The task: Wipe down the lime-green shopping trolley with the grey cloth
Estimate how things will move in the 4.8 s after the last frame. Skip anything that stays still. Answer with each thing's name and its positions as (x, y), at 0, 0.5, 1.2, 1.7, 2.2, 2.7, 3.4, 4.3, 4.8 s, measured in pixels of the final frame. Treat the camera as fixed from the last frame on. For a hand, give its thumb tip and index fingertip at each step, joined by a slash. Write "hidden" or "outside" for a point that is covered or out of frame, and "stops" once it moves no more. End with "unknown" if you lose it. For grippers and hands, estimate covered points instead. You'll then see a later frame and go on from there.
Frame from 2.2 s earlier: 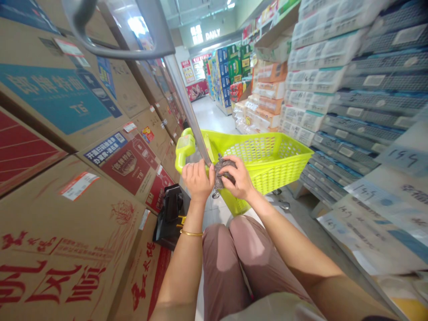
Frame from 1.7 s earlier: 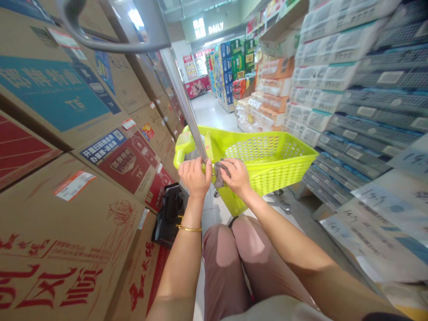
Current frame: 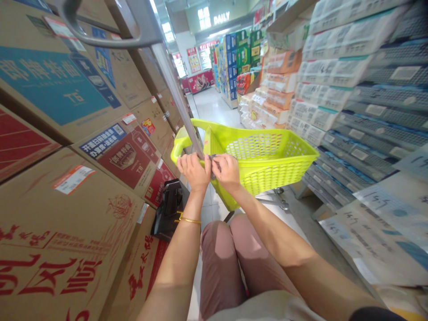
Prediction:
lime-green shopping trolley: (246, 160) (242, 153) (242, 154) (236, 155) (235, 155) (234, 155) stops
grey cloth: (215, 165) (229, 165) (224, 161) (233, 167) (221, 161) (235, 167) (224, 168) (221, 163) (240, 169)
left hand: (207, 157)/(200, 155) (203, 154)/(193, 149) (221, 157)/(218, 163) (217, 157)/(216, 163) (217, 158)/(215, 164) stops
right hand: (212, 163)/(211, 161) (232, 159)/(231, 159) (222, 159)/(221, 159) (238, 159)/(237, 161) (218, 158)/(217, 159) (237, 161)/(237, 161) (225, 164)/(225, 161) (220, 163)/(219, 161) (241, 165)/(240, 161)

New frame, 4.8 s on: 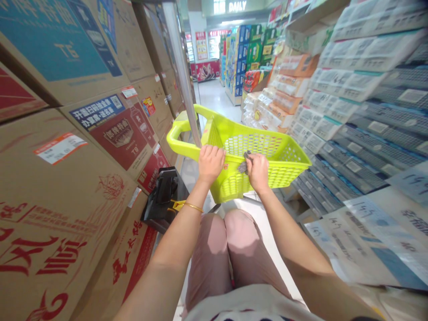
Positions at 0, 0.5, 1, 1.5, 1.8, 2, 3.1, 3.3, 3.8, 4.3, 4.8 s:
grey cloth: (244, 164) (226, 152) (239, 162) (223, 150) (229, 161) (234, 159) (232, 167) (224, 159) (231, 169) (224, 162) (229, 166)
left hand: (225, 152)/(223, 157) (224, 152)/(222, 156) (223, 152)/(220, 155) (222, 152)/(219, 155) (217, 157)/(221, 146) (213, 169)/(214, 156) (213, 162)/(215, 159) (213, 162)/(215, 160) (215, 161)/(216, 159) (215, 162)/(218, 163) (216, 164)/(217, 162)
right hand: (246, 160)/(245, 156) (227, 150)/(224, 150) (240, 159)/(239, 155) (223, 151)/(221, 150) (231, 160)/(230, 154) (231, 167)/(231, 159) (226, 177)/(222, 173) (223, 165)/(220, 161) (223, 176)/(219, 175) (220, 166)/(221, 163) (224, 172)/(222, 171)

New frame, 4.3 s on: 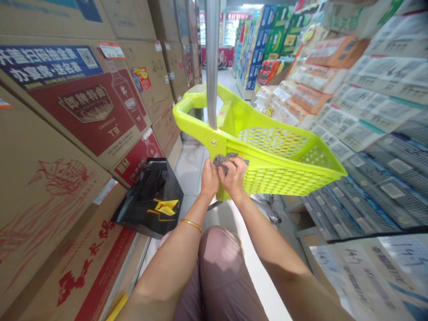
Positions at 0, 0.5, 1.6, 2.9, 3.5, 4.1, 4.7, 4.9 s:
grey cloth: (226, 161) (232, 168) (231, 154) (230, 169) (228, 154) (229, 164) (234, 166) (235, 165)
right hand: (221, 166)/(222, 163) (224, 174)/(222, 173) (228, 161)/(227, 154) (222, 174)/(220, 172) (225, 158)/(223, 153) (225, 169)/(222, 167) (228, 172)/(227, 169) (228, 171)/(228, 168)

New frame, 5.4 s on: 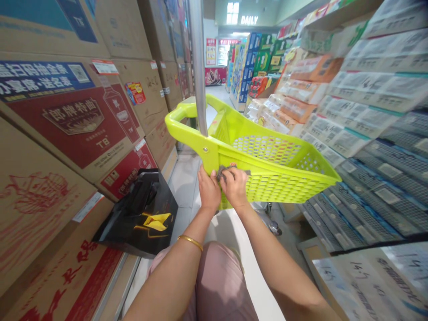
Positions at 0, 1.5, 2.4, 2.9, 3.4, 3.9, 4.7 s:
grey cloth: (228, 171) (220, 183) (222, 187) (223, 182) (218, 186) (219, 195) (218, 195)
left hand: (212, 171)/(207, 164) (210, 182)/(214, 177) (211, 185)/(215, 181) (212, 184)/(215, 183) stops
right hand: (222, 176)/(222, 172) (212, 189)/(210, 185) (214, 194)/(212, 190) (217, 186)/(218, 182) (215, 190)/(215, 187) (217, 202)/(214, 199) (216, 201)/(213, 199)

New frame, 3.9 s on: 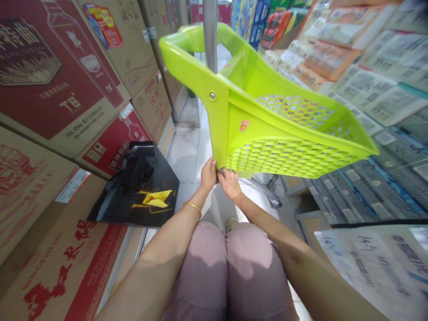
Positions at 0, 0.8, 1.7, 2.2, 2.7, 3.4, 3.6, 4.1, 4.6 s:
lime-green shopping trolley: (261, 111) (260, 111) (261, 113) (262, 113) (261, 113) (265, 111) (265, 111) (267, 111) (270, 112)
grey cloth: (223, 171) (222, 171) (222, 167) (225, 155) (223, 170) (235, 136) (231, 142) (231, 153) (228, 126)
left hand: (215, 160)/(220, 159) (215, 160)/(219, 160) (216, 162)/(220, 163) (216, 162)/(220, 162) (216, 162)/(220, 163) (218, 134)/(216, 127) (218, 135)/(217, 127) (218, 138)/(216, 129) (216, 129)/(209, 113)
right hand: (220, 178)/(217, 175) (220, 177)/(217, 175) (220, 172)/(218, 169) (223, 159)/(223, 155) (220, 175)/(218, 171) (230, 142)/(228, 137) (229, 146)/(228, 142) (227, 158)/(224, 154) (229, 129)/(229, 123)

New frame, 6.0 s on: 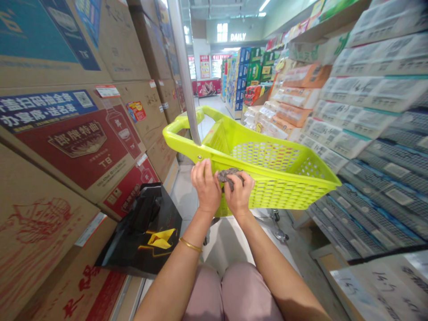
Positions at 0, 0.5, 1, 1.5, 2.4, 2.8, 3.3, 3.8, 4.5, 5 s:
lime-green shopping trolley: (246, 160) (249, 158) (247, 159) (247, 159) (242, 158) (243, 156) stops
grey cloth: (228, 176) (245, 168) (240, 169) (251, 175) (236, 179) (234, 188) (244, 178) (238, 178) (235, 195) (233, 180)
left hand: (216, 173)/(209, 160) (236, 160)/(237, 155) (235, 160)/(236, 156) (236, 162)/(235, 155) (231, 161)/(232, 153) (226, 183)/(230, 174) (226, 190)/(228, 185) (231, 189)/(230, 187) (229, 190)/(230, 185) (228, 189)/(228, 191)
right hand: (228, 181)/(227, 175) (243, 174)/(243, 168) (235, 174)/(237, 170) (254, 179)/(254, 173) (233, 185)/(232, 180) (233, 194)/(232, 190) (243, 183)/(245, 180) (236, 186)/(236, 181) (232, 200)/(230, 196) (233, 183)/(232, 179)

